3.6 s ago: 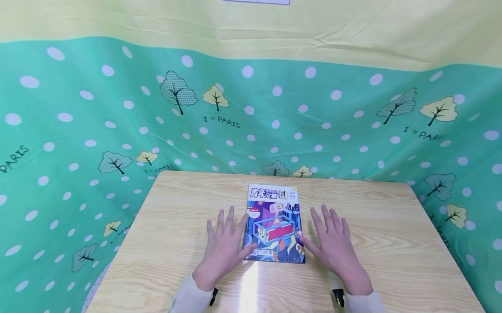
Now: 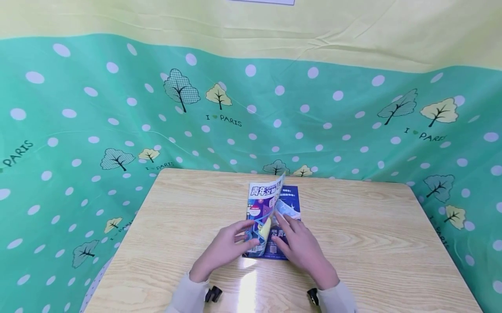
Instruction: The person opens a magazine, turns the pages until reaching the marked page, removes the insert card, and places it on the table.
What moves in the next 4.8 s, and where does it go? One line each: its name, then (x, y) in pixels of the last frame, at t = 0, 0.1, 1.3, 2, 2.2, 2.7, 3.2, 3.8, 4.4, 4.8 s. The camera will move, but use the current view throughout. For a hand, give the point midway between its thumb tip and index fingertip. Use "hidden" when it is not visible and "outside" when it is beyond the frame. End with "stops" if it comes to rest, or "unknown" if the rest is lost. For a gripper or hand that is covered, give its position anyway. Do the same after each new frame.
colorful magazine: (272, 220) (272, 220) (254, 216) (246, 219) stops
left hand: (254, 233) (251, 231) (205, 229) (182, 238) (180, 240) (180, 240) (180, 240) (198, 226) (226, 224) (238, 225)
right hand: (272, 227) (269, 226) (275, 230) (285, 247) (286, 249) (286, 248) (291, 243) (294, 235) (283, 225) (273, 224)

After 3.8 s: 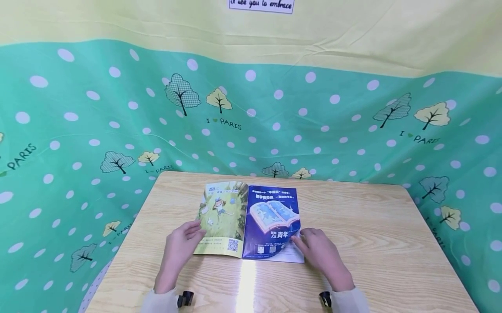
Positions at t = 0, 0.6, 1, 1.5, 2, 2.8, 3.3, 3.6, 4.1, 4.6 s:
left hand: (199, 228) (226, 225) (238, 227) (249, 232) (242, 231) (193, 234) (185, 240) (181, 243) stops
right hand: (294, 236) (283, 226) (273, 225) (265, 228) (268, 229) (284, 247) (285, 250) (285, 250) (289, 248) (296, 234)

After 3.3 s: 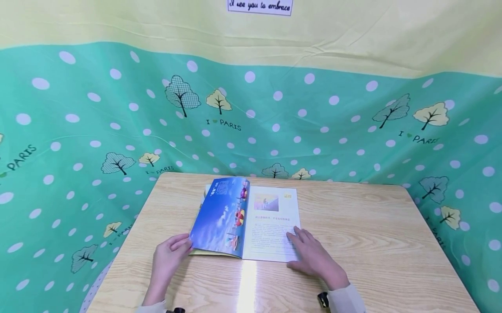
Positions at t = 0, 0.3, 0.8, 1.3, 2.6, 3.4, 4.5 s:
left hand: (185, 240) (182, 243) (181, 245) (181, 245) (247, 229) (243, 231) (189, 240)
right hand: (285, 251) (285, 251) (288, 248) (296, 234) (269, 228) (270, 231) (280, 249)

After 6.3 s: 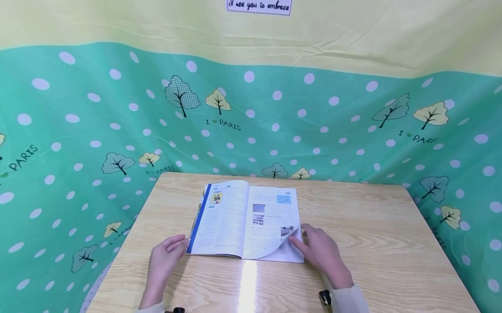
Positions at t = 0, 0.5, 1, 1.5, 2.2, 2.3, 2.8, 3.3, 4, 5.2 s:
left hand: (181, 240) (203, 231) (232, 229) (242, 232) (237, 232) (231, 232) (206, 233) (191, 239) (186, 242) (178, 240)
right hand: (293, 235) (282, 230) (272, 228) (265, 229) (268, 230) (271, 230) (281, 240) (283, 249) (283, 250) (295, 233)

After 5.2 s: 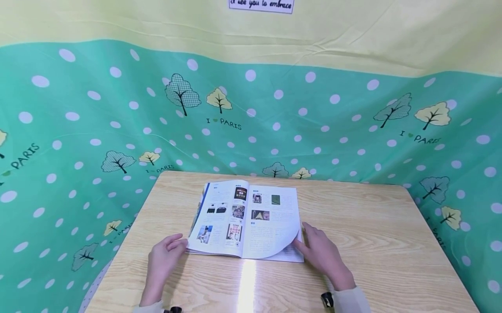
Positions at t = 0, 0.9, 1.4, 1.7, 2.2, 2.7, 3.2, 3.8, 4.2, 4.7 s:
left hand: (178, 239) (225, 230) (242, 232) (245, 234) (240, 233) (215, 232) (198, 235) (188, 241) (185, 244) (182, 243)
right hand: (296, 233) (275, 229) (265, 229) (262, 230) (264, 229) (276, 234) (281, 245) (281, 249) (282, 249) (287, 243)

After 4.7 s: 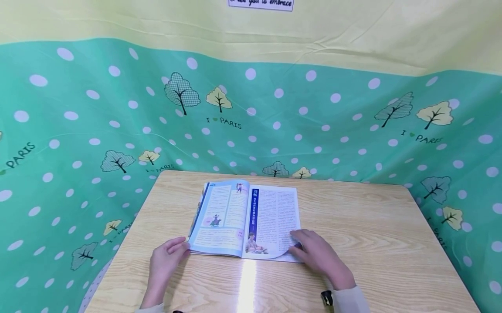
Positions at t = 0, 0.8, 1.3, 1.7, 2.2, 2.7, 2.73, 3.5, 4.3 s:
left hand: (181, 243) (183, 237) (193, 235) (208, 230) (233, 231) (237, 230) (237, 230) (209, 230) (180, 241)
right hand: (288, 243) (296, 246) (284, 240) (275, 232) (263, 233) (261, 234) (261, 234) (278, 242) (284, 251)

